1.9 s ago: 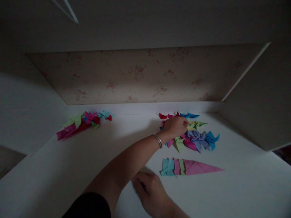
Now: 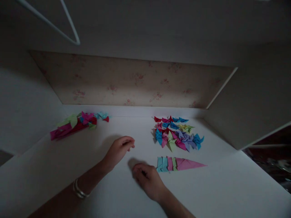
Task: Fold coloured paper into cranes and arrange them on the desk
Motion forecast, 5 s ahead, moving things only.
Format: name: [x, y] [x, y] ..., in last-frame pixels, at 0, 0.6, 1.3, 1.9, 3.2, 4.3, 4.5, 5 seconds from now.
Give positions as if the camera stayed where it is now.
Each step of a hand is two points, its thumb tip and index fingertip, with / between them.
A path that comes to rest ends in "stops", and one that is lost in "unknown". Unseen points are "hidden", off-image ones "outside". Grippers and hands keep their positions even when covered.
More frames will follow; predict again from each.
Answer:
light green paper crane: [92, 125] [92, 125] [92, 125] [92, 125] [92, 125] [100, 131] [118, 142] [123, 168]
left hand: [134, 142]/[136, 143] [116, 167]/[119, 166] [114, 172]/[118, 169] [115, 173]/[118, 172] [120, 176]/[124, 176] [120, 185]/[124, 189] [120, 176]/[124, 179] [117, 170]/[116, 176]
right hand: [136, 169]/[134, 178] [111, 187]/[110, 193] [113, 189]/[111, 191] [112, 190]/[109, 191] [109, 142]/[109, 148] [99, 133]/[99, 135] [117, 147]/[118, 148] [123, 170]/[124, 174]

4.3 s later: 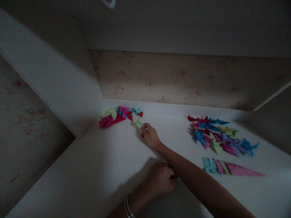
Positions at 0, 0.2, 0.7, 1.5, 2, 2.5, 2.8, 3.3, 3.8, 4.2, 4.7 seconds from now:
light green paper crane: [139, 124] [162, 138] [179, 167] [176, 161] [177, 160] [176, 159] [176, 159] [176, 159] [176, 159] [176, 156] [177, 159]
left hand: [174, 178]/[178, 182] [176, 169]/[179, 173] [177, 164]/[173, 169] [173, 159]/[170, 160] [173, 161]/[171, 161] [172, 160]/[169, 162] [171, 159]/[169, 163] [172, 160]/[169, 163] [172, 159]/[169, 161] [171, 159]/[169, 161] [173, 161]/[170, 162]
right hand: [143, 126]/[141, 128] [167, 141]/[164, 142] [183, 164]/[181, 169] [182, 161]/[178, 153] [185, 160]/[180, 160] [184, 159]/[180, 162] [185, 160]/[180, 163] [184, 161]/[181, 165] [184, 160]/[181, 165] [184, 160]/[179, 160] [185, 159]/[179, 155]

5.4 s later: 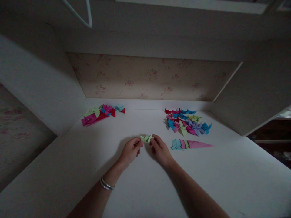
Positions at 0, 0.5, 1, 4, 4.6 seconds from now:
light green paper crane: [146, 139] [146, 139] [162, 134] [200, 120] [200, 120]
right hand: [152, 139]/[150, 137] [152, 139]/[152, 132] [169, 135]/[166, 135] [215, 113]/[211, 112] [148, 144]/[146, 146]

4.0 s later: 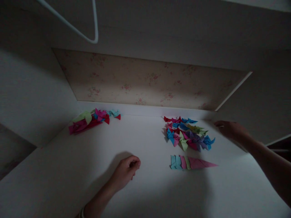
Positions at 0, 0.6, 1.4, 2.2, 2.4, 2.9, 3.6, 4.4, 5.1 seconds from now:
right hand: [220, 127]/[215, 125] [143, 167]/[141, 168] [134, 170]/[129, 172] [133, 172]/[129, 174] [133, 172]/[128, 175] stops

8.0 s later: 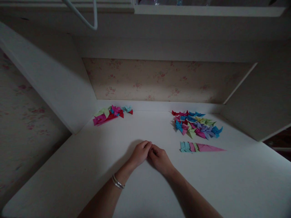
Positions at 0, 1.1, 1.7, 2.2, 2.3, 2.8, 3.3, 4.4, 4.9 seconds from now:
right hand: [150, 151]/[146, 152] [150, 150]/[146, 152] [151, 151]/[147, 152] [150, 150]/[146, 152] [150, 150]/[146, 152] [151, 151]/[146, 152] [149, 150]/[147, 154] [131, 110]/[131, 111] [130, 107]/[128, 107]

